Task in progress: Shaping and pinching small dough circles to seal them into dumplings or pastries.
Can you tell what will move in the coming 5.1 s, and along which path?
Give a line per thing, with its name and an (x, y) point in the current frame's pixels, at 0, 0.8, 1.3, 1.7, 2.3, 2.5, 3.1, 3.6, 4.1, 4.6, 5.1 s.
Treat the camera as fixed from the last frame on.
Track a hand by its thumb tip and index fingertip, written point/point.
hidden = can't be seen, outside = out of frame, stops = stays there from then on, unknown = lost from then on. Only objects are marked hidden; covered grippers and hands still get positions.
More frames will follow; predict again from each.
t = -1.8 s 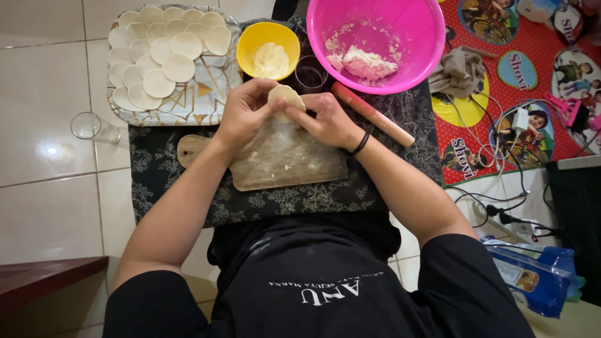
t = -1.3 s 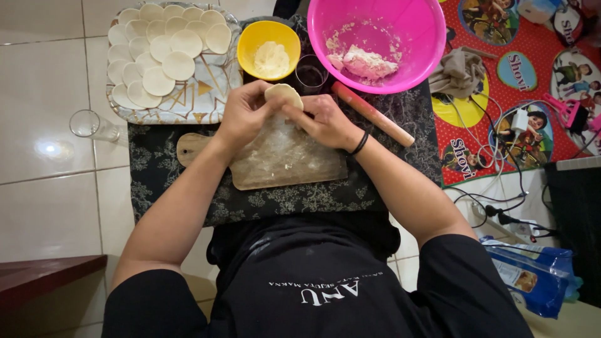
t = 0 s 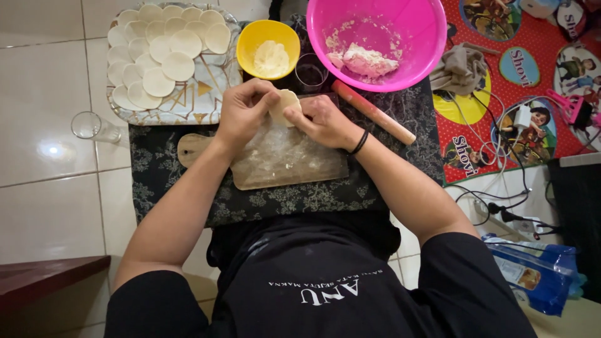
small round dough wrapper: (285, 106) (289, 115) (288, 109) (285, 119) (289, 118) (288, 115) (290, 119) (291, 113) stops
left hand: (284, 93)/(282, 97) (289, 99)/(294, 94) (293, 101)/(292, 87) (290, 104)/(289, 104) (294, 104)/(295, 105) (291, 100)/(294, 101) (294, 106)/(291, 105) (294, 99)/(293, 96) (295, 105)/(292, 92) (290, 98)/(285, 84) (289, 97)/(286, 86)
right hand: (286, 113)/(304, 131) (286, 108)/(302, 128) (288, 107)/(303, 128) (287, 105)/(300, 131) (294, 101)/(312, 129) stops

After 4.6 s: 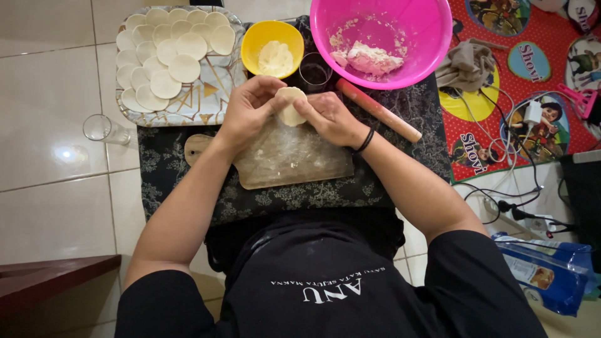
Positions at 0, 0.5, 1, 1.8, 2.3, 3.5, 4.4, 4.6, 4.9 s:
small round dough wrapper: (291, 105) (291, 108) (290, 114) (287, 121) (288, 122) (288, 123) (287, 116) stops
left hand: (292, 96)/(287, 83) (291, 96)/(288, 85) (289, 95)/(289, 91) (292, 102)/(290, 98) (291, 105)/(289, 102) (295, 104)/(292, 104) (292, 100)/(289, 103) stops
right hand: (294, 103)/(315, 128) (294, 104)/(312, 127) (291, 105)/(309, 128) (287, 114)/(304, 130) (287, 115)/(308, 130) (286, 118)/(304, 130) (282, 122)/(299, 135) (283, 119)/(300, 133) (284, 119)/(298, 130)

